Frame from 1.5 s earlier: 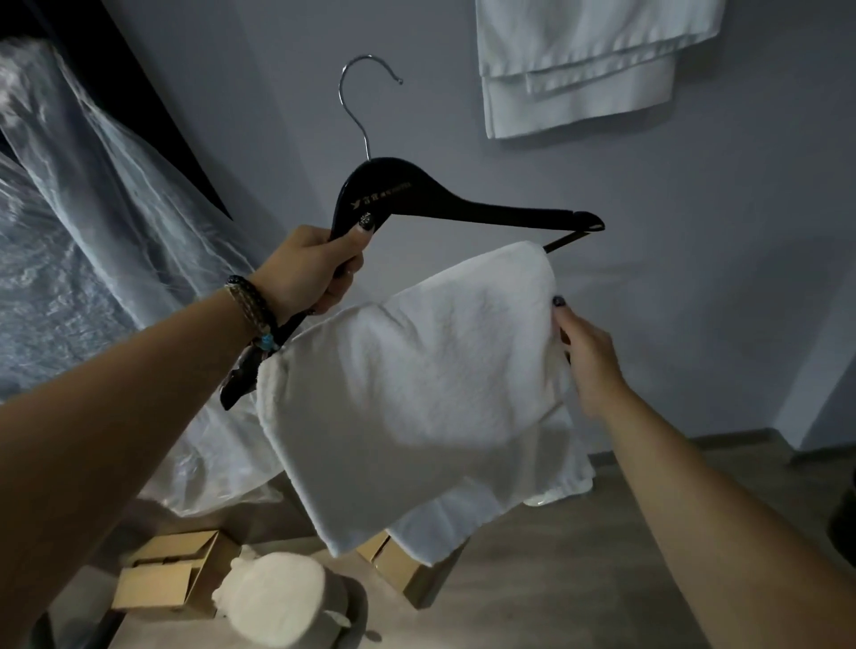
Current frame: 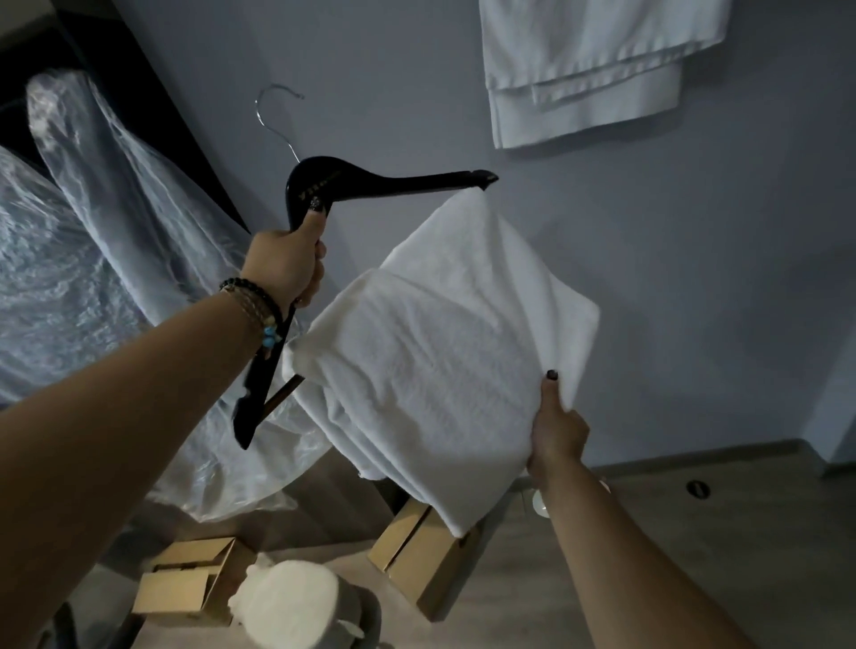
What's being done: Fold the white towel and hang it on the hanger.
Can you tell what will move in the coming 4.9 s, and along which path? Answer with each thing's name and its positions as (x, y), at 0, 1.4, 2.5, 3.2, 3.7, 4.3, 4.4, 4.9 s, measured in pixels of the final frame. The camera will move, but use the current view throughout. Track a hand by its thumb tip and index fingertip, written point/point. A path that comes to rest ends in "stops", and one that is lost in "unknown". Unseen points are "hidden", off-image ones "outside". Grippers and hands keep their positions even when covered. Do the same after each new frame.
black wooden hanger: (324, 187) (243, 230) (289, 137) (308, 142) (292, 67) outside outside outside
white towel with gold logo: (444, 359) (341, 416) (341, 272) (358, 279) (368, 253) (362, 82) (358, 50) (346, 13)
left hand: (319, 202)/(317, 251) (283, 355)/(287, 302) (299, 162)/(311, 180) (301, 135)/(359, 152) (277, 170)/(268, 165) (220, 4)/outside outside outside
right hand: (547, 369)/(534, 393) (420, 257)/(434, 273) (365, 184)/(359, 179) (369, 204)/(368, 203) (390, 101)/(399, 100) outside outside outside

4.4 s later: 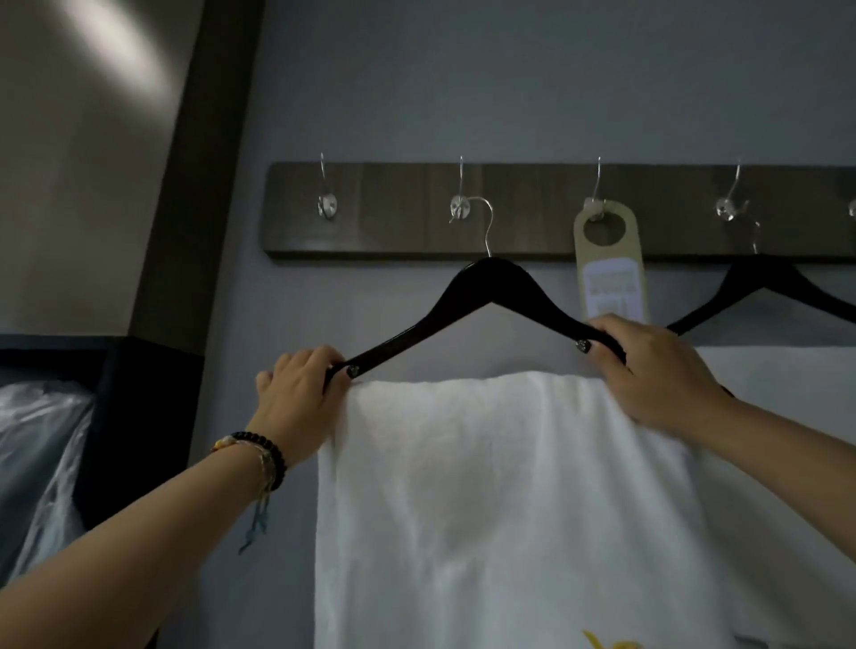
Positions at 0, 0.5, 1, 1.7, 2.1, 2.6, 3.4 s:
black wooden hanger: (491, 284) (463, 253) (468, 272) stops
white towel with gold logo: (515, 515) (478, 437) (477, 479) (483, 475) (493, 475) (465, 479) (469, 473)
left hand: (342, 365)/(347, 369) (346, 303)/(346, 310) (350, 333)/(327, 334) (381, 354)/(332, 351) (359, 346)/(349, 380) (359, 435)/(327, 447) (368, 541)/(334, 529)
right hand: (591, 340)/(584, 344) (534, 291)/(532, 307) (583, 319)/(594, 312) (605, 337)/(614, 376) (626, 326)/(644, 361) (568, 448)/(571, 457) (604, 598)/(621, 583)

